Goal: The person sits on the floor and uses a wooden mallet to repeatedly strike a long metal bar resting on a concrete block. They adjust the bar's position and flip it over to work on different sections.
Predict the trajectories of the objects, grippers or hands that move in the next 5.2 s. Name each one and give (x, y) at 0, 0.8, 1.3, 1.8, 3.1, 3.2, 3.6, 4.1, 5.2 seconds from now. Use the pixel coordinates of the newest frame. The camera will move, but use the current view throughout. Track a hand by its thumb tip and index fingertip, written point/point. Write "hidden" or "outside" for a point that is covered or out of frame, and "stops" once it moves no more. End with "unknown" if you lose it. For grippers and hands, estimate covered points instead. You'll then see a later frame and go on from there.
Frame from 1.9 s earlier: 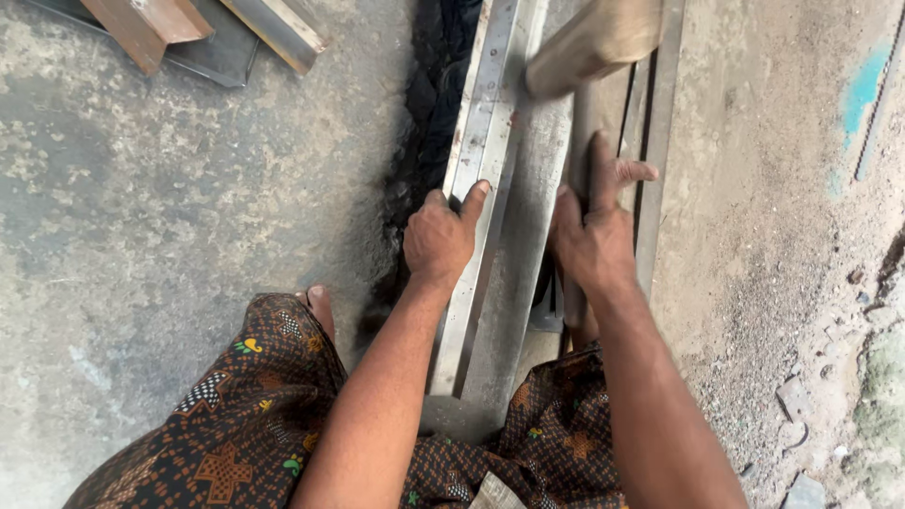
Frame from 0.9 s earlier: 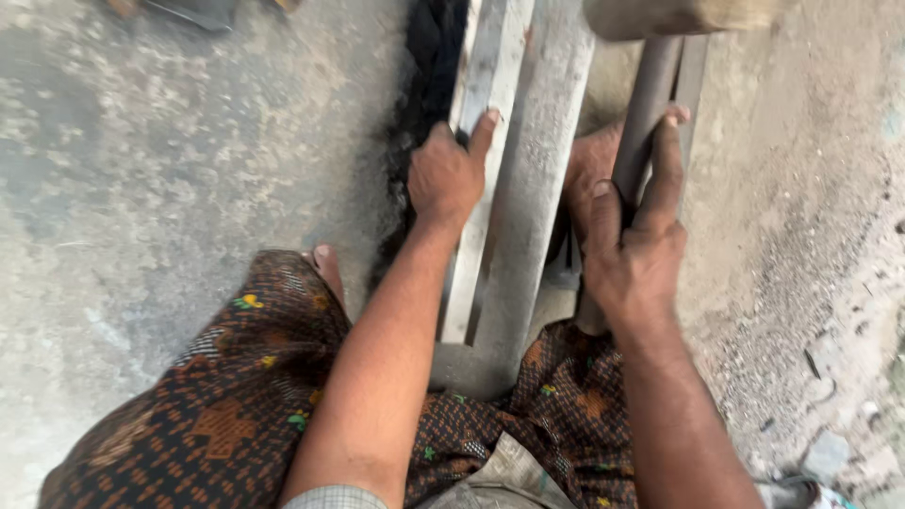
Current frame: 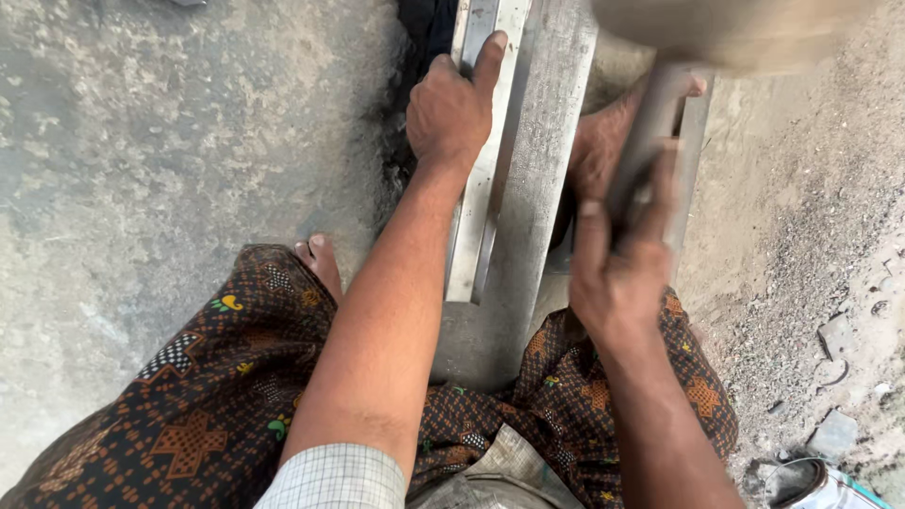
wooden mallet: (679, 68) (596, 101) (631, 107) (639, 36) (664, 129) (583, 119) (658, 146) (588, 173) (566, 226)
long folded silver metal bar: (482, 99) (488, 90) (499, 74) (487, 49) (466, 67) (475, 59) (468, 67) (460, 65) (468, 52)
left hand: (502, 47)/(470, 90) (512, 19)/(465, 56) (495, 168)/(454, 193) (498, 96)/(457, 125) (476, 85)/(446, 121) (480, 81)/(452, 119) (475, 79)/(449, 117) (477, 70)/(442, 102) (479, 64)/(440, 93)
right hand: (590, 201)/(652, 147) (563, 246)/(611, 177) (593, 239)/(662, 170) (605, 182)/(668, 110) (579, 239)/(633, 180) (570, 242)/(618, 179) (587, 273)/(649, 217) (571, 294)/(621, 238) (545, 328)/(574, 282)

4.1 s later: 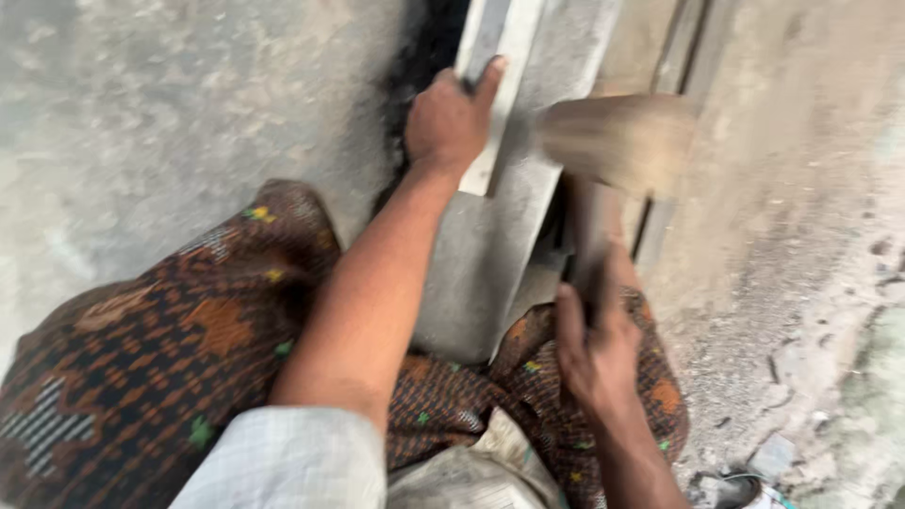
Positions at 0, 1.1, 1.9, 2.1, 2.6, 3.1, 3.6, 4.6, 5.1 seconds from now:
wooden mallet: (604, 173) (574, 222) (718, 189) (718, 176) (701, 185) (725, 168) (760, 183) (819, 296) (841, 266)
long folded silver metal bar: (493, 49) (503, 38) outside outside outside outside outside outside outside
left hand: (511, 57)/(467, 84) (514, 51)/(467, 75) (538, 183)/(484, 104) (585, 50)/outside (580, 26)/outside outside outside outside outside
right hand: (571, 288)/(626, 240) (539, 318)/(575, 276) (645, 272)/(689, 240) (646, 260)/(685, 233) (638, 263)/(671, 238) (650, 252)/(695, 227) (678, 254)/(727, 237) (745, 318)/(786, 318) (747, 306)/(793, 295)

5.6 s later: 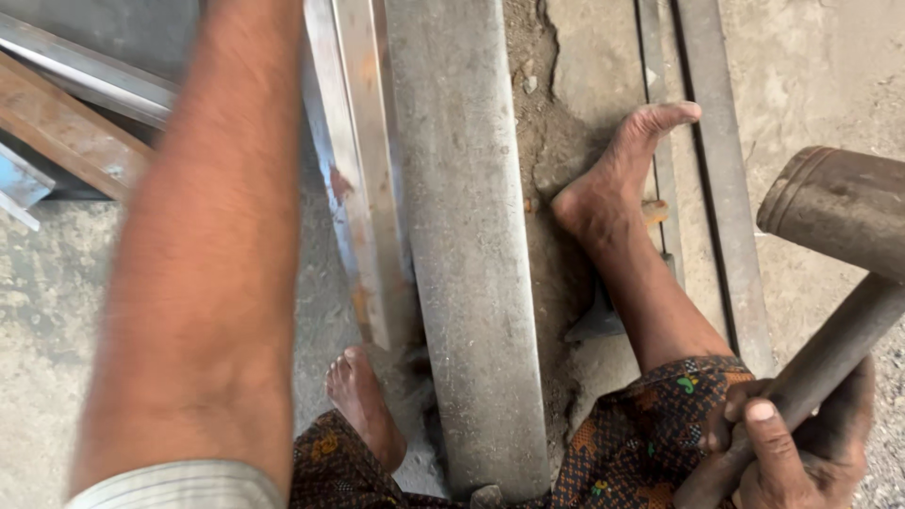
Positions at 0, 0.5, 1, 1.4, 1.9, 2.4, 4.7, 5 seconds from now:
wooden mallet: (877, 290) (815, 275) (591, 124) (511, 35) (460, 112) (517, 165) (814, 322) (802, 368)
long folded silver metal bar: (396, 128) (379, 146) (396, 175) (396, 178) (397, 171) (394, 143) (444, 255) (434, 224)
right hand: (756, 403)/(845, 356) (728, 419)/(811, 355) (573, 306)/(634, 221) (507, 228)/(545, 132) (508, 277)/(524, 188) (511, 310)/(557, 235) (690, 462)/(742, 406) outside/(735, 459)

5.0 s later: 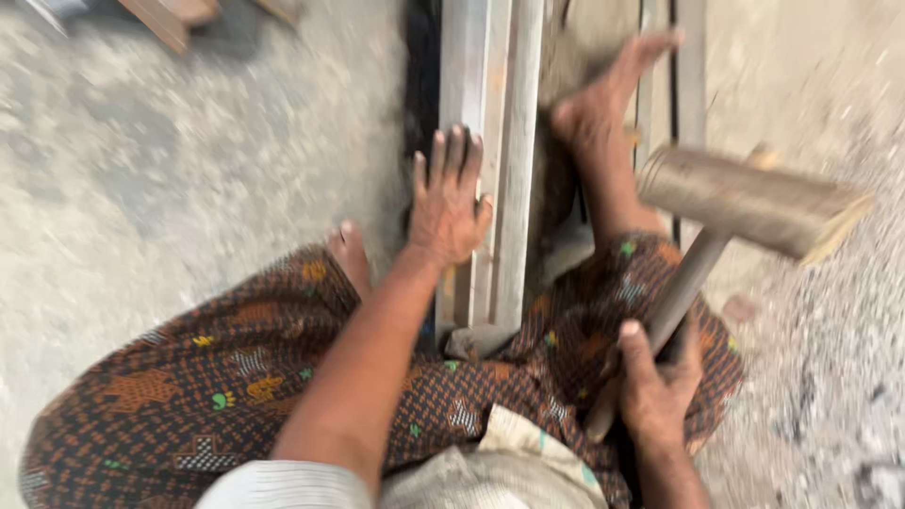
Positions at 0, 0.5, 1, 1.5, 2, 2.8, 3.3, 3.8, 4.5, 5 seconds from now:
wooden mallet: (724, 226) (706, 228) (709, 215) (697, 221) (679, 216) (669, 226) (673, 217) (699, 31) outside outside
long folded silver metal bar: (475, 113) (487, 59) (491, 112) (489, 105) (485, 16) (463, 13) (474, 15) outside outside outside
left hand: (489, 206)/(474, 147) (496, 187)/(480, 133) (487, 225)/(480, 119) (501, 205)/(481, 125) outside outside outside outside outside outside
right hand: (631, 326)/(670, 295) (631, 323)/(668, 290) (629, 311)/(674, 276) (623, 314)/(661, 281) (616, 312)/(660, 283) (618, 304)/(663, 285) (624, 295)/(665, 278) (646, 166)/(708, 113) outside outside

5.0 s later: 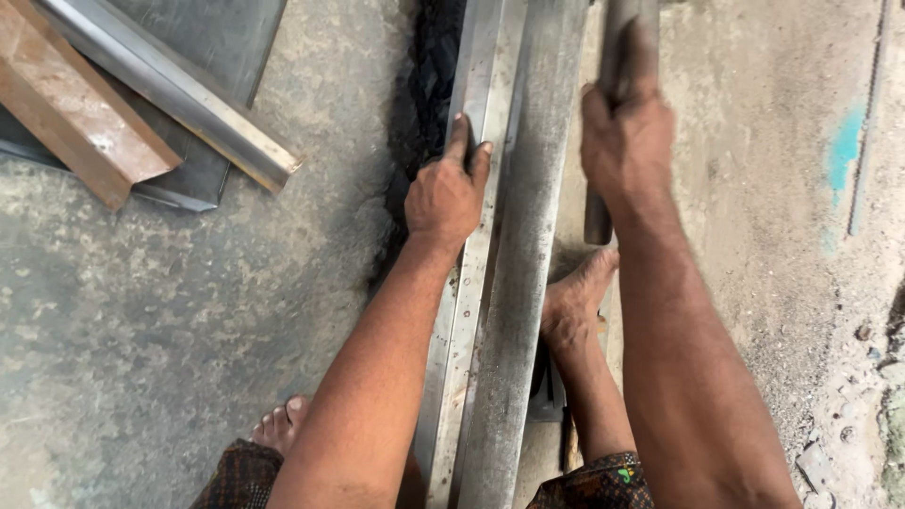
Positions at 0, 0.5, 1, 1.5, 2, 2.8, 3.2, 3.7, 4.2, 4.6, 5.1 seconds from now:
wooden mallet: (622, 35) (607, 42) (600, 42) (596, 87) (597, 121) (594, 169) (615, 167) (587, 173) (572, 205) (652, 236) (596, 248)
long folded silver metal bar: (471, 205) (474, 210) (469, 212) (471, 216) (470, 217) (465, 224) (463, 224) (461, 226) (464, 229) (466, 228) (457, 220)
left hand: (492, 146)/(461, 113) (493, 148)/(463, 114) (492, 149)/(461, 114) (492, 148)/(459, 112) (489, 150)/(457, 113) (482, 146)/(450, 111) (480, 141)/(450, 105) (477, 134)/(454, 123) (476, 133)/(455, 147) (472, 139)/(451, 145) (471, 129)/(450, 134)
right hand: (600, 88)/(646, 15) (593, 68)/outside (593, 50)/(601, 48) (581, 135)/(620, 62) (581, 183)/(612, 115) (580, 244)/(608, 180) (592, 258)/(636, 205) (579, 295)/(597, 250) (574, 332)/(595, 280) (590, 356)/(626, 311) (579, 381)/(615, 335)

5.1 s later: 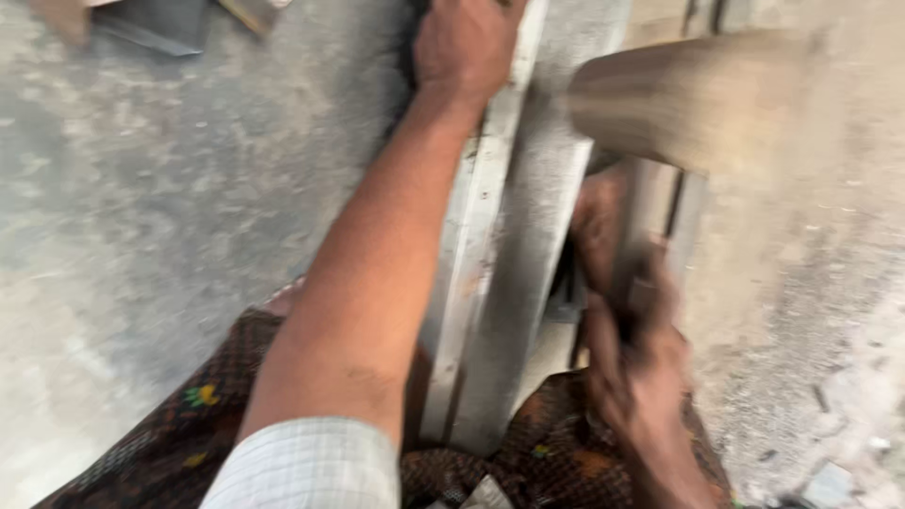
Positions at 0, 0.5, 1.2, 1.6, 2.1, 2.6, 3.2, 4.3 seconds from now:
wooden mallet: (658, 148) (589, 165) outside outside outside (642, 27) (663, 74) (617, 189)
long folded silver metal bar: (491, 113) (493, 130) (500, 91) (513, 69) (506, 74) (505, 75) (500, 86) (483, 96)
left hand: outside (529, 2)/(484, 12) (512, 102)/(469, 134) (526, 75)/(477, 105) (523, 66)/(477, 98) (522, 63)/(476, 94) (521, 58)/(473, 86) (511, 45)/(465, 69)
right hand: (609, 299)/(662, 252) (566, 315)/(611, 251) (744, 203)/(893, 150) (662, 127)/(754, 41) (639, 155)/(719, 78) (621, 185)/(693, 118) (614, 233)/(674, 180) (585, 327)/(631, 277)

